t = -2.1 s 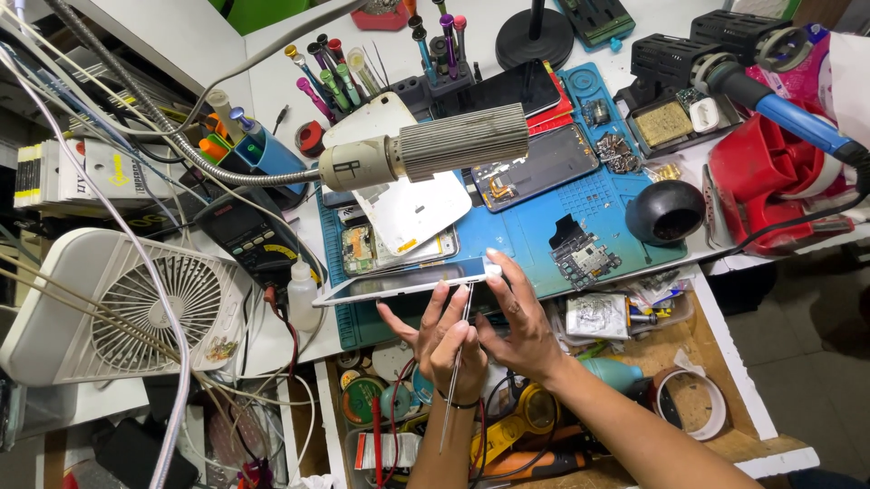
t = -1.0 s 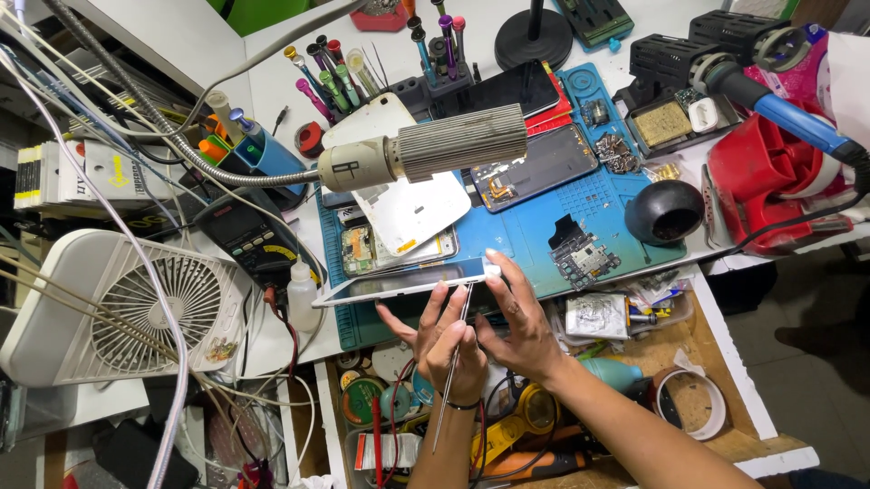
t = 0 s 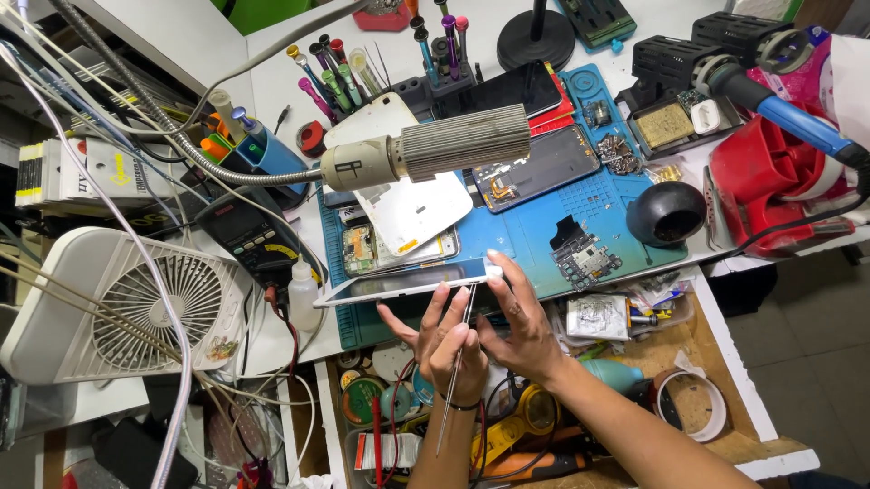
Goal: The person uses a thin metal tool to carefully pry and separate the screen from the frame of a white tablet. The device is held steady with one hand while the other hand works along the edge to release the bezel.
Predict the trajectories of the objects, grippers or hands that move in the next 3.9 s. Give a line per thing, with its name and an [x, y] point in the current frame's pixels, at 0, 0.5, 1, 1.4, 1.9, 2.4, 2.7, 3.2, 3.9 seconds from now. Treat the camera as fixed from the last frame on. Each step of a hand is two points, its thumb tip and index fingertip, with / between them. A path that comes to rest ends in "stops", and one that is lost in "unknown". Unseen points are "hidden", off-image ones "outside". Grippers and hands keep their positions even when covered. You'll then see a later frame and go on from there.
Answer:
metal tweezers: [454, 369] [446, 369] [443, 368] [414, 370] [397, 378] [390, 371] [392, 368] [392, 366] [406, 357]
left hand: [470, 337]/[467, 338] [463, 336]/[459, 334] [461, 336]/[454, 334] [437, 345]/[430, 341] [424, 351]/[417, 344] [419, 344]/[415, 346] [417, 344]/[415, 342] [410, 346]/[415, 347] [427, 338]/[425, 337]

